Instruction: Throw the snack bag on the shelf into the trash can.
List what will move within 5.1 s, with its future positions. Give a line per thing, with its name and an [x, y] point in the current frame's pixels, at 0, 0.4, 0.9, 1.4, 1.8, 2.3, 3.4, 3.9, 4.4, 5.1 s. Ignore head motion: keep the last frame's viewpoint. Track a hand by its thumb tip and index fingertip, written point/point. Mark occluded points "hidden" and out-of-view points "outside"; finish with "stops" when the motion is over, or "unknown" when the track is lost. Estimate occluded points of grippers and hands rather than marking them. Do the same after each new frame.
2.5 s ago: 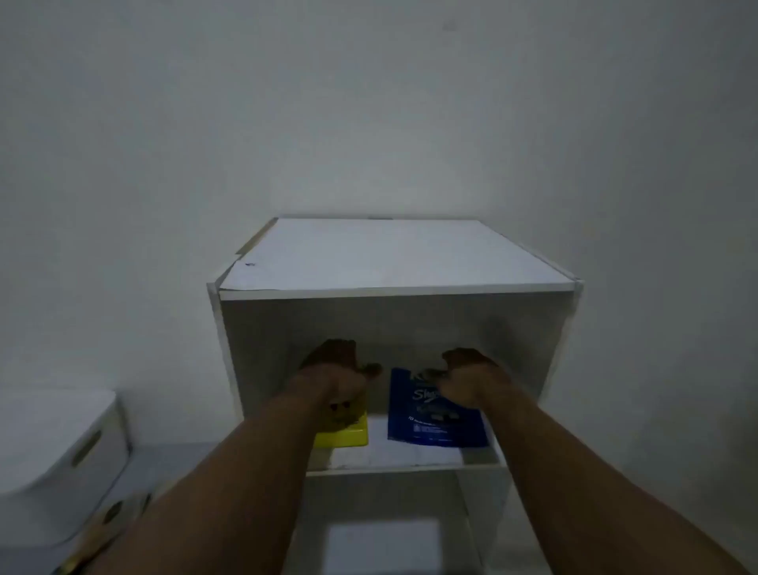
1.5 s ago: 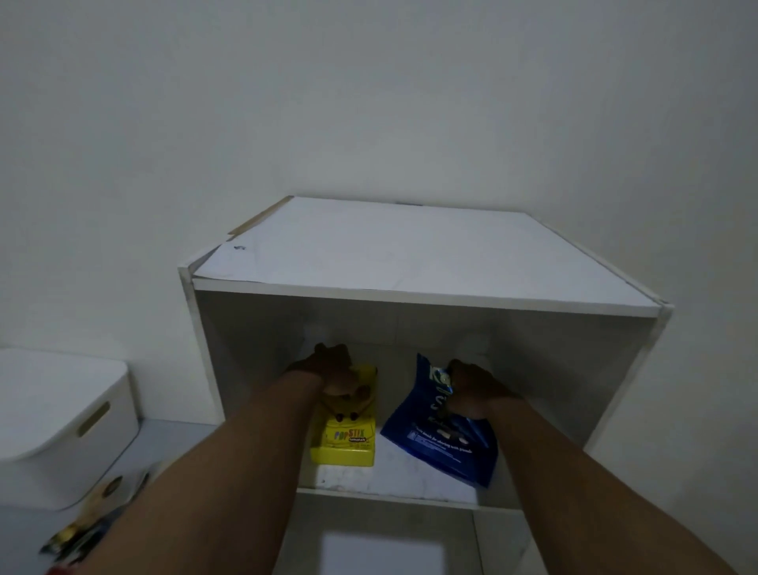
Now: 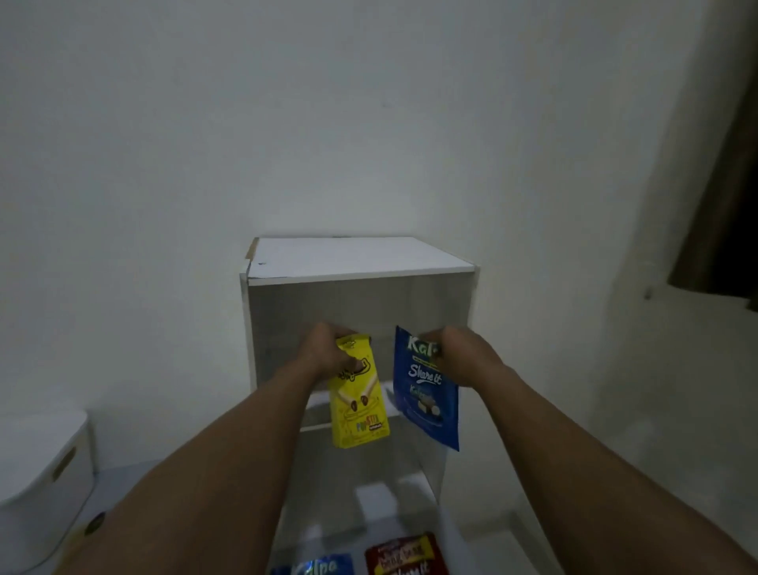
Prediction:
yellow snack box: [356, 391] [433, 468] outside outside outside outside stops
blue Kalpa snack pouch: [426, 389] [536, 505] outside outside outside outside stops
blue Kalpa snack pouch: [317, 567] [317, 567] [317, 567] [317, 567] [317, 567] [317, 567] [317, 567] [317, 567] outside outside
red Beng-Beng snack pouch: [405, 558] [405, 558] [405, 558] [405, 558] [405, 558] [405, 558] [405, 558] [405, 558] outside outside
left hand: [361, 370]/[355, 341] [435, 458]/[448, 414] outside outside outside outside [344, 565]/[309, 533] outside/[310, 562] outside/[304, 559] outside/[290, 574]
right hand: [434, 357]/[419, 342] [581, 493]/[549, 439] outside outside outside outside [408, 545]/[421, 517] outside/[398, 538] outside/[402, 538] [416, 558]/[408, 546]

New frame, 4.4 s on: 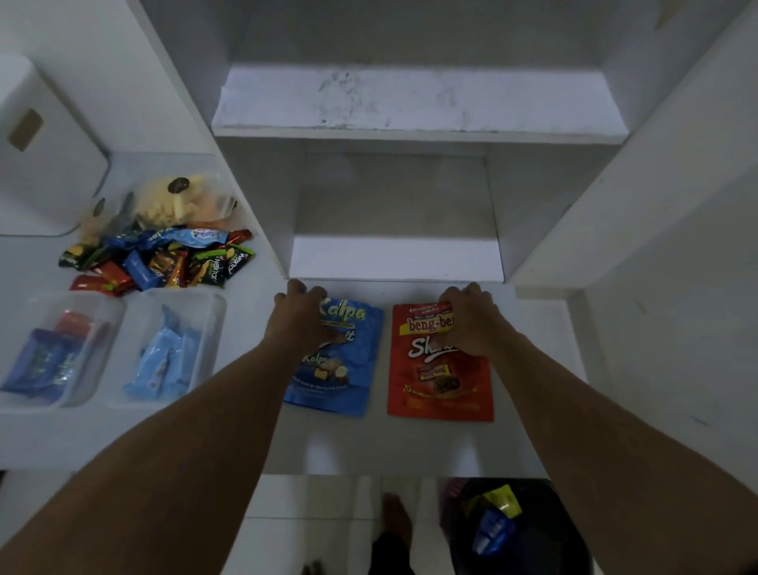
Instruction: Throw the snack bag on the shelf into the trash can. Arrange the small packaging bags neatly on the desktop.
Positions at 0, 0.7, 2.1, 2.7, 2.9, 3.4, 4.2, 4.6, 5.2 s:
blue Kalpa snack pouch: [335, 357] [330, 365] outside outside outside outside hidden hidden hidden
red Beng-Beng snack pouch: [441, 363] [431, 372] outside outside outside outside hidden hidden hidden
left hand: [345, 338]/[322, 294] [322, 341]/[304, 305] outside [578, 560]/[593, 533] [563, 546]/[574, 520] outside/[617, 523] [436, 502]/[351, 343] outside outside
right hand: [430, 346]/[442, 303] [452, 331]/[447, 315] outside outside outside outside outside [5, 346]/[200, 255] [5, 184]/[84, 148]

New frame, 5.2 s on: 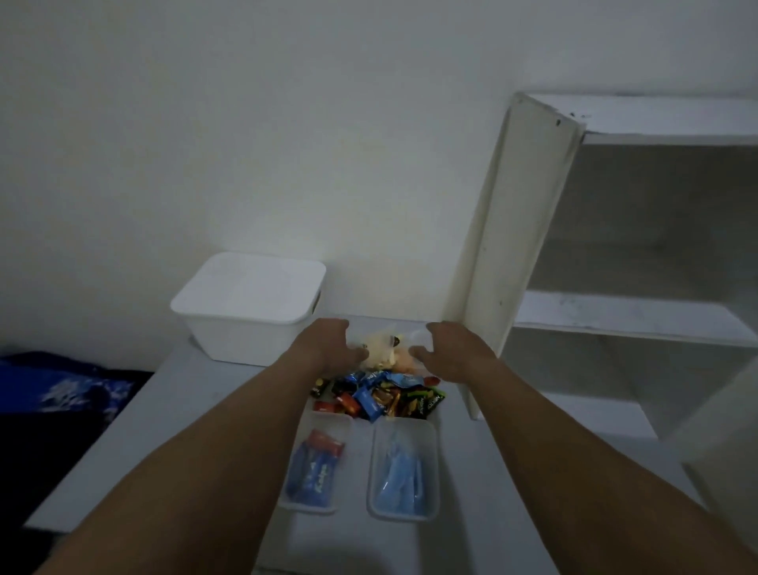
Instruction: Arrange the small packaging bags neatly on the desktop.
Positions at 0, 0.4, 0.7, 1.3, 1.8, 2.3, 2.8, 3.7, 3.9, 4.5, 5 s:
small clear bag of golden snacks: hidden hidden hidden [341, 345] [358, 281] [361, 223] [351, 203] [345, 188] [353, 188] stops
left hand: [371, 348]/[345, 315] [349, 327]/[341, 305] [343, 329]/[346, 312] [349, 323]/[352, 324] [357, 261]/[360, 264] [370, 198]/[371, 199] [359, 173]/[361, 177] [360, 158]/[359, 161] [361, 154]/[360, 163] [352, 155]/[351, 163] [364, 160]/[366, 165]
right hand: [411, 345]/[430, 326] [376, 342]/[386, 333] [362, 343]/[370, 341] [366, 340]/[371, 347] [383, 270]/[384, 272] [391, 198]/[392, 203] [386, 178]/[385, 182] [377, 161]/[378, 166] [380, 158]/[381, 163] [390, 164]/[387, 163] [383, 162]/[376, 164]

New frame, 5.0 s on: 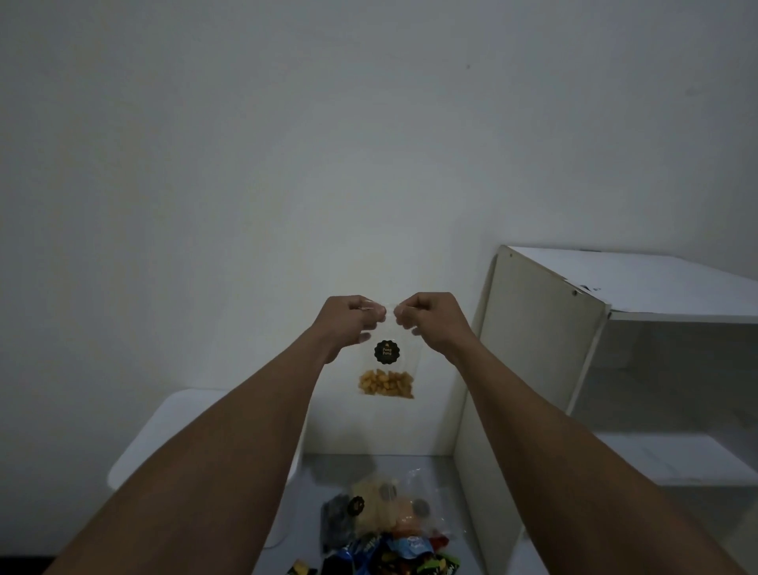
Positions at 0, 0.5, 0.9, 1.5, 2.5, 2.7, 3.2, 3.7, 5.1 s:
small clear bag of golden snacks: [387, 354] [380, 353] [375, 353] [368, 356] [372, 350] [382, 364] [363, 374] [375, 405] [353, 448]
left hand: [382, 312]/[382, 315] [366, 310]/[364, 316] [376, 309]/[376, 312] [370, 310]/[372, 314] [374, 326]/[378, 326] [372, 329]/[377, 328] [370, 331]/[373, 337] [362, 403]/[368, 402] [358, 486]/[366, 479]
right hand: [402, 314]/[396, 316] [411, 317]/[404, 322] [397, 317]/[395, 323] [392, 316]/[389, 323] [390, 333]/[384, 338] [388, 335]/[381, 342] [370, 358]/[381, 361] [400, 402]/[388, 401] [382, 491]/[394, 468]

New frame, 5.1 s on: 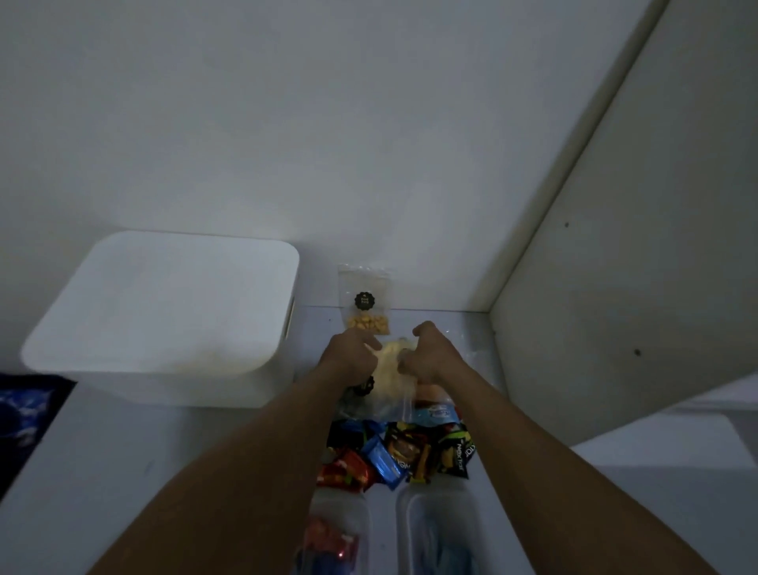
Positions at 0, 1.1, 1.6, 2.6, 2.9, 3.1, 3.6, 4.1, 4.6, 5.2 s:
clear bag of dark snacks: [370, 384] [377, 298] [396, 229] [383, 190] [415, 202] [394, 189] [405, 172] [400, 159] [400, 170] [348, 187]
left hand: [368, 356]/[379, 346] [376, 198]/[381, 201] [387, 74]/[391, 84] outside outside/[417, 11] outside outside outside outside [406, 80]/[418, 82]
right hand: [399, 364]/[417, 335] [426, 213]/[436, 211] [469, 101]/[466, 99] [486, 4]/[475, 21] [480, 3]/[467, 14] outside outside [493, 4]/[478, 1] [481, 4]/[468, 9] [453, 74]/[438, 119]

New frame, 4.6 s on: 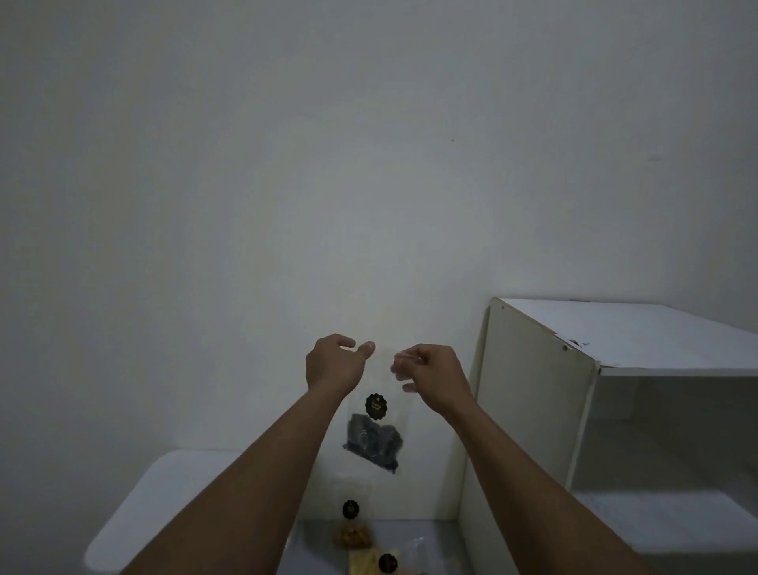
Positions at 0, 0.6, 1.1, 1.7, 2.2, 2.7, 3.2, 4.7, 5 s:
clear bag of dark snacks: [377, 411] [355, 418] [381, 441] [384, 457] [400, 494] [407, 517] stops
clear bag of pale yellow sticks: [373, 562] [373, 562] [373, 562] [373, 562] [373, 562] [373, 562] [373, 562] [355, 501] [375, 480]
left hand: [370, 340]/[355, 347] [378, 380]/[382, 379] [367, 389]/[369, 391] [356, 429]/[354, 421] [382, 472]/[387, 472] [386, 494]/[386, 496] [388, 522]/[395, 522] [358, 444]/[354, 441] [366, 405]/[364, 409]
right hand: [399, 361]/[395, 362] [393, 379]/[390, 392] [384, 391]/[380, 404] [405, 447]/[390, 448] [420, 465]/[418, 468] [425, 482]/[423, 485] [426, 512]/[432, 504] [396, 444]/[397, 447] [400, 409]/[398, 414]

